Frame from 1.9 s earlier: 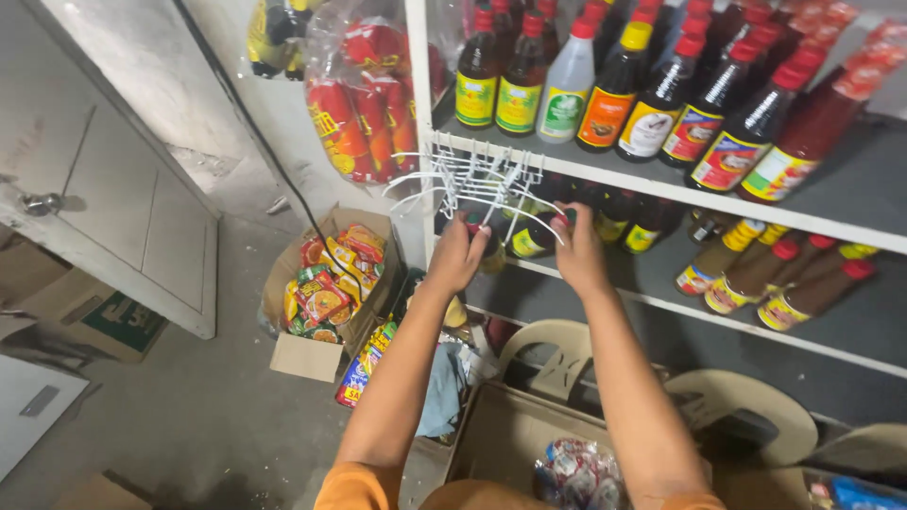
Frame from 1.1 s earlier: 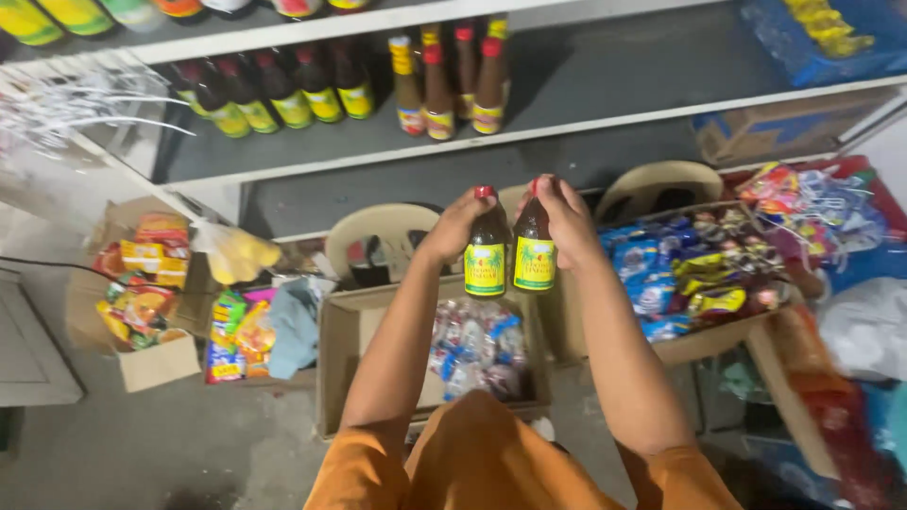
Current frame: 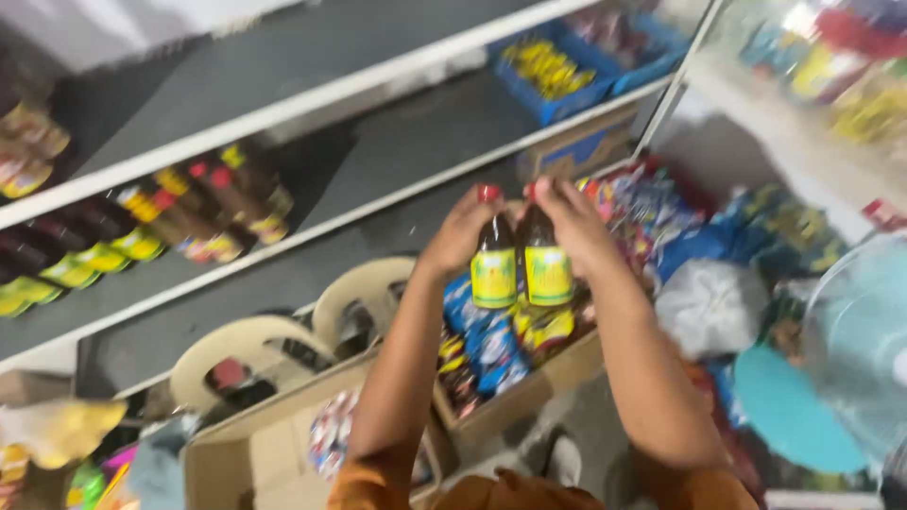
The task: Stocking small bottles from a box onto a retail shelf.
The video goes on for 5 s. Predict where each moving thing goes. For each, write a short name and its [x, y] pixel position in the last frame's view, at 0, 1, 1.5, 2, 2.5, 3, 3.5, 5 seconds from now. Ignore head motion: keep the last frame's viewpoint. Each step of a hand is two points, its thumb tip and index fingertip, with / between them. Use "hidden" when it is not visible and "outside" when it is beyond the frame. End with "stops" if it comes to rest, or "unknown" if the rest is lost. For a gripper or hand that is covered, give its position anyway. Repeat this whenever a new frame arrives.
dark sauce bottle with yellow label and red cap: [493, 256] [592, 81] outside outside outside outside outside outside
dark sauce bottle with yellow label and red cap: [546, 254] [649, 69] outside outside outside outside outside outside
left hand: [498, 200]/[506, 204] [605, 24]/[600, 30] outside outside outside outside outside outside
right hand: [549, 171]/[534, 182] [638, 12]/[638, 19] outside outside outside outside outside outside

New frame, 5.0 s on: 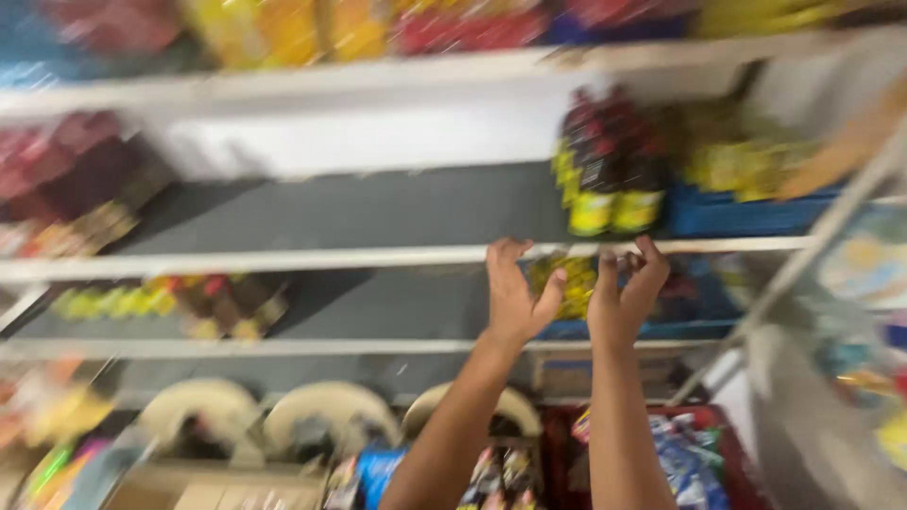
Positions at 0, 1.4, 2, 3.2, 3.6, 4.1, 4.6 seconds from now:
left hand: [564, 272]/[532, 243] outside outside outside outside outside outside
right hand: [603, 255]/[639, 239] outside outside outside outside outside outside

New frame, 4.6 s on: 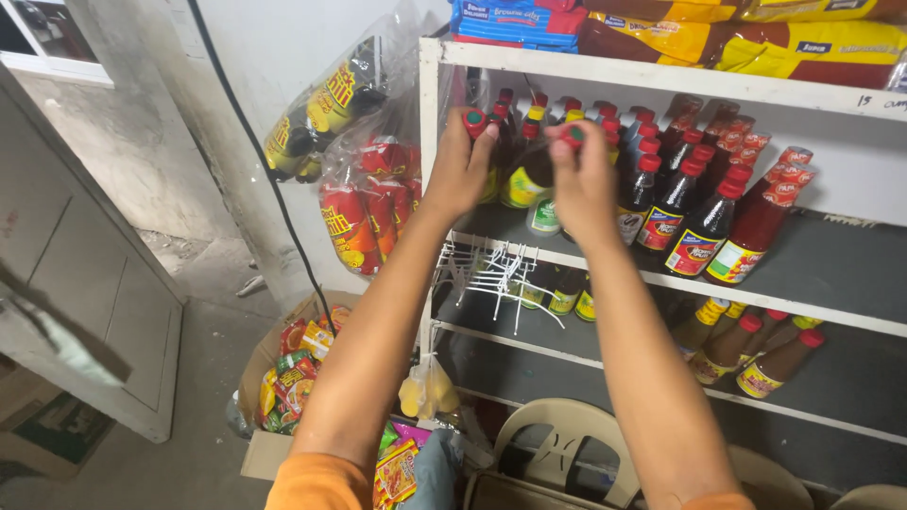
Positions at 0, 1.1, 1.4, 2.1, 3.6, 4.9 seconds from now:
dark sauce bottle with yellow label and red cap: [483, 166] outside outside outside outside outside
dark sauce bottle with yellow label and red cap: [536, 170] outside outside outside outside outside
left hand: [489, 127]/[476, 118] outside/[903, 410] outside outside outside outside
right hand: [556, 140]/[566, 126] outside outside outside outside outside

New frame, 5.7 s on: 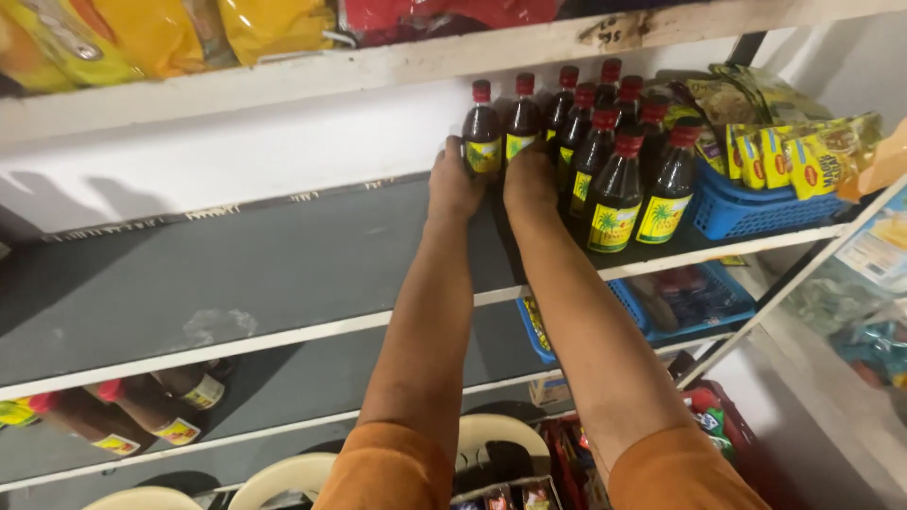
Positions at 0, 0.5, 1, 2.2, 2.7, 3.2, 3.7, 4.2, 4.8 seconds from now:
left hand: [491, 176]/[461, 145] [492, 165]/[461, 138] [499, 188]/[439, 147] outside outside outside outside outside outside
right hand: [522, 155]/[540, 146] [510, 155]/[526, 153] [508, 189]/[512, 178] outside outside outside outside outside outside

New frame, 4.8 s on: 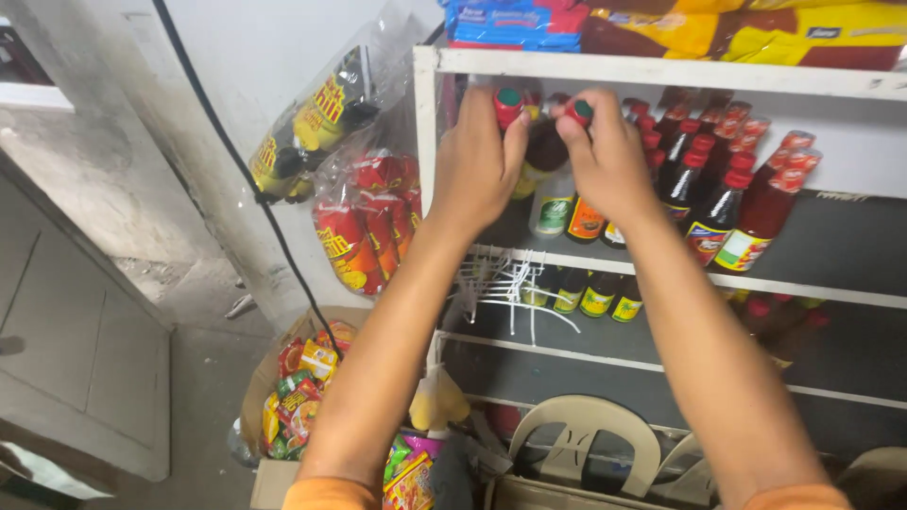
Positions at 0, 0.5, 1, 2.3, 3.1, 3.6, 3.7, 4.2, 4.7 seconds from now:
dark sauce bottle with yellow label and red cap: [513, 153] [661, 331] outside outside outside outside outside outside outside
dark sauce bottle with yellow label and red cap: [550, 144] [787, 355] outside outside outside outside outside outside outside
left hand: [524, 116]/[501, 99] [660, 274]/[636, 269] outside outside outside outside outside outside outside
right hand: [561, 123]/[573, 107] [860, 301]/[820, 285] outside outside outside outside outside outside outside

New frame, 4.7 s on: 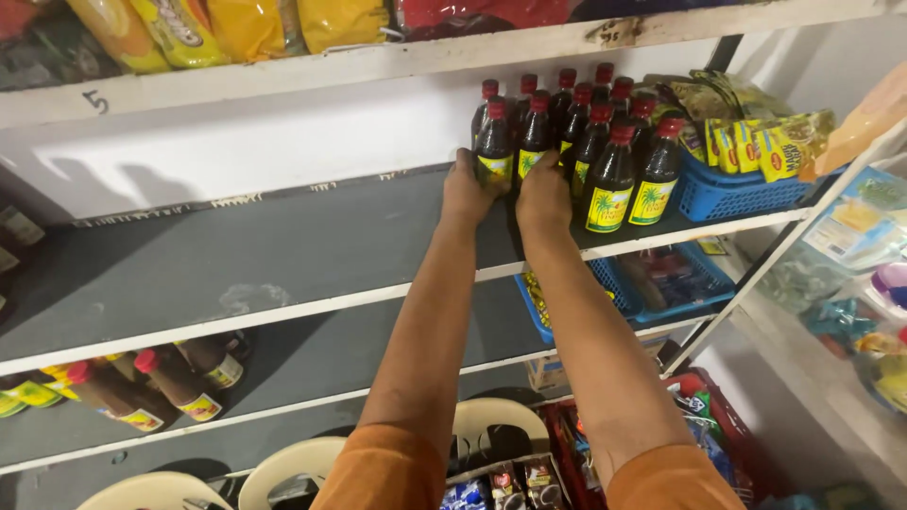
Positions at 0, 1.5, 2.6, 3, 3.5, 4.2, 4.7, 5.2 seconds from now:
dark sauce bottle with yellow label and red cap: [495, 149] [489, 152] [480, 190] hidden hidden hidden hidden hidden
dark sauce bottle with yellow label and red cap: [534, 142] [527, 144] [523, 183] hidden hidden hidden hidden hidden
left hand: [507, 186]/[473, 159] [498, 180]/[468, 151] [364, 391]/[322, 351] outside outside outside outside outside
right hand: [532, 186]/[551, 160] [507, 198]/[553, 141] [350, 386]/[379, 324] outside/[130, 462] outside outside outside outside

